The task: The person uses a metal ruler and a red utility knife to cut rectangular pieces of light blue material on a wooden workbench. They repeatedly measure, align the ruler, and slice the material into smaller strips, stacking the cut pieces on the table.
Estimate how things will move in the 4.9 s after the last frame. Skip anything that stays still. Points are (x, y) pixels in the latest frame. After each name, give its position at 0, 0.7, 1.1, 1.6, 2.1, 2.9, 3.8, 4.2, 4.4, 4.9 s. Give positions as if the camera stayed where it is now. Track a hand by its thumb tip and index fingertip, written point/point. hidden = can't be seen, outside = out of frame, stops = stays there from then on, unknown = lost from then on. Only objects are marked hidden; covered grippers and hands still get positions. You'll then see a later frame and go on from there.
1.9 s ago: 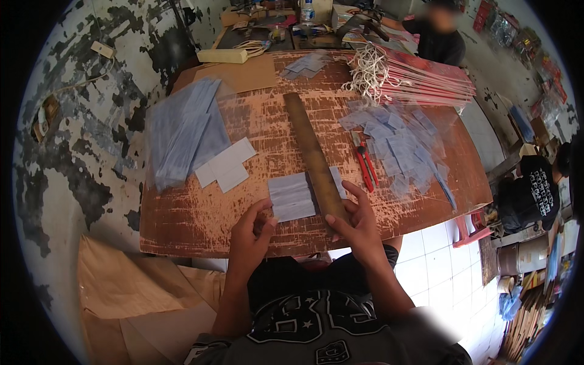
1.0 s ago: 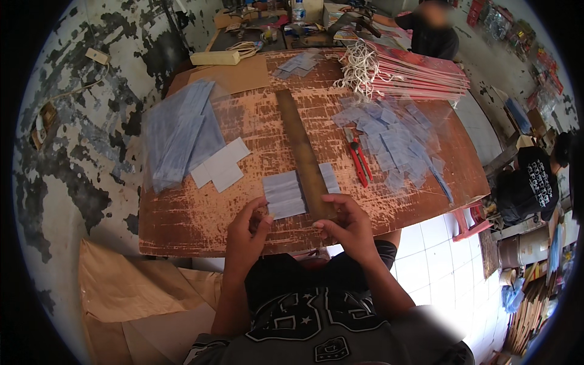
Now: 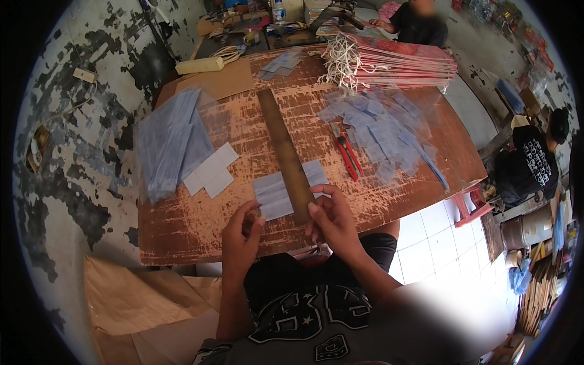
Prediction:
left hand: (263, 219)/(256, 203) (262, 217)/(256, 201) (278, 208)/(273, 191) (285, 208)/(280, 192) (297, 216)/(283, 189) stops
right hand: (311, 208)/(312, 190) (306, 220)/(313, 196) (304, 221)/(312, 201) (312, 215)/(316, 200) (319, 218)/(319, 200) (315, 225)/(321, 212) (315, 226)/(318, 215) (315, 224)/(320, 215) (318, 223)/(320, 212) (370, 167)/(378, 151)

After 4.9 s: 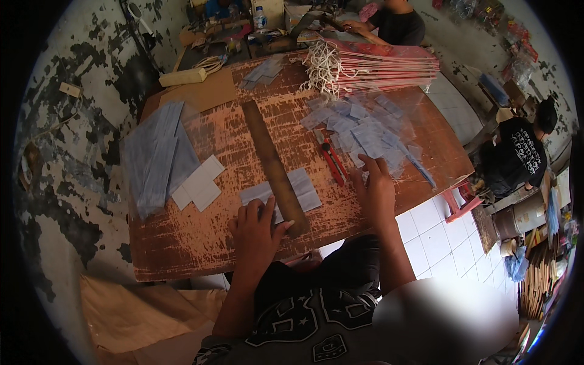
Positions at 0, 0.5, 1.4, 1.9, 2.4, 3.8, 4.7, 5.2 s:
left hand: (290, 225)/(272, 199) (287, 225)/(269, 199) (287, 223)/(269, 200) (285, 222)/(269, 200) (285, 222)/(269, 200) (284, 219)/(268, 199) (280, 216)/(265, 200) (281, 215)/(267, 201)
right hand: (355, 171)/(362, 155) (340, 172)/(351, 159) (335, 168)/(340, 158) (336, 170)/(341, 162) (339, 169)/(346, 161) (337, 165)/(346, 157) (337, 169)/(348, 158) (336, 170)/(347, 158)

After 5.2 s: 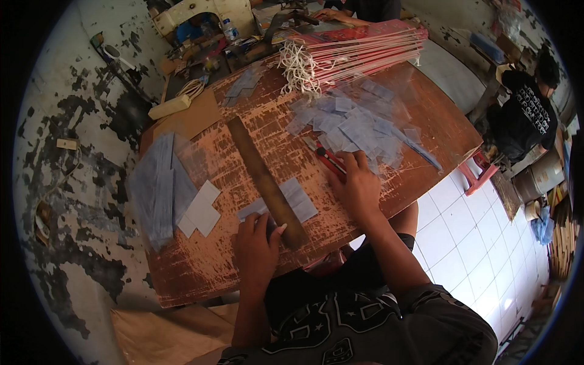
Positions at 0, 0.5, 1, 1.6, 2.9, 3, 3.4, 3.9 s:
left hand: (281, 227)/(266, 215) (282, 226)/(270, 216) (287, 225)/(270, 214) (286, 226)/(267, 212) (284, 225)/(269, 204) (281, 226)/(266, 206) (284, 223)/(269, 202) (285, 223)/(270, 202)
right hand: (330, 171)/(340, 157) (342, 162)/(344, 158) (342, 162)/(344, 158) (342, 163)/(343, 158) (339, 164)/(341, 156) (336, 165)/(337, 156) (331, 172)/(332, 163) (307, 238)/(309, 227)

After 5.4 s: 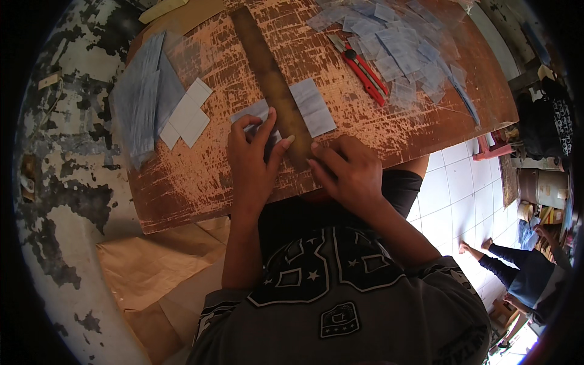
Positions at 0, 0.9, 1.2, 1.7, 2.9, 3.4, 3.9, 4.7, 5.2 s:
long brownish metal ruler: (273, 86) (273, 85) (274, 84) (274, 84) (277, 87) (276, 89) (275, 88) (272, 85) (300, 53)
left hand: (288, 141)/(273, 112) (288, 142)/(274, 112) (287, 143)/(273, 112) (289, 143)/(274, 113) (291, 143)/(276, 113) (261, 146)/(258, 124) (272, 164)/(270, 147) stops
right hand: (313, 164)/(316, 149) (314, 164)/(316, 151) (314, 165)/(317, 151) (316, 166)/(317, 150) (319, 159)/(318, 149) (321, 158)/(320, 149) (322, 157)/(321, 148) (301, 173)/(312, 129) (359, 119)/(373, 90)

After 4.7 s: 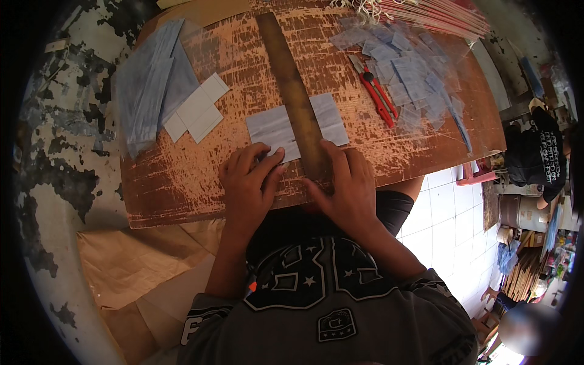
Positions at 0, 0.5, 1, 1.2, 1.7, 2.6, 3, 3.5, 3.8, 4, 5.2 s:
long brownish metal ruler: (293, 93) (323, 67) stops
right hand: (309, 182)/(326, 141) (367, 137)/(383, 112) (349, 145)/(354, 135) (345, 145)/(351, 133) (347, 147)/(349, 134) (344, 145)/(346, 132) (346, 143)/(347, 132) (346, 144)/(348, 132) (347, 144)/(348, 133) (347, 144)/(349, 133) (341, 144)/(343, 140)

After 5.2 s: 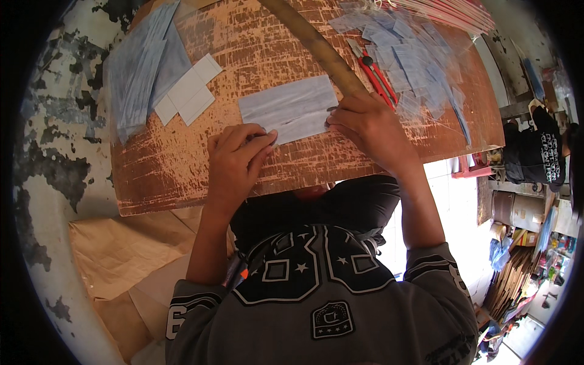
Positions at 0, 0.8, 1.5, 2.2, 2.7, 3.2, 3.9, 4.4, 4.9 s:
left hand: (269, 149)/(274, 135) (276, 151)/(278, 137) (280, 149)/(277, 135) (226, 172)/(257, 94) (374, 266)/(385, 192) (354, 304)/(390, 276) (348, 312)/(381, 288) (327, 308)/(359, 291) (313, 266)/(333, 238)
right hand: (338, 129)/(339, 125) (338, 132)/(338, 122) (333, 129)/(335, 122) (265, 261)/(265, 168) (449, 170)/(455, 76) unknown

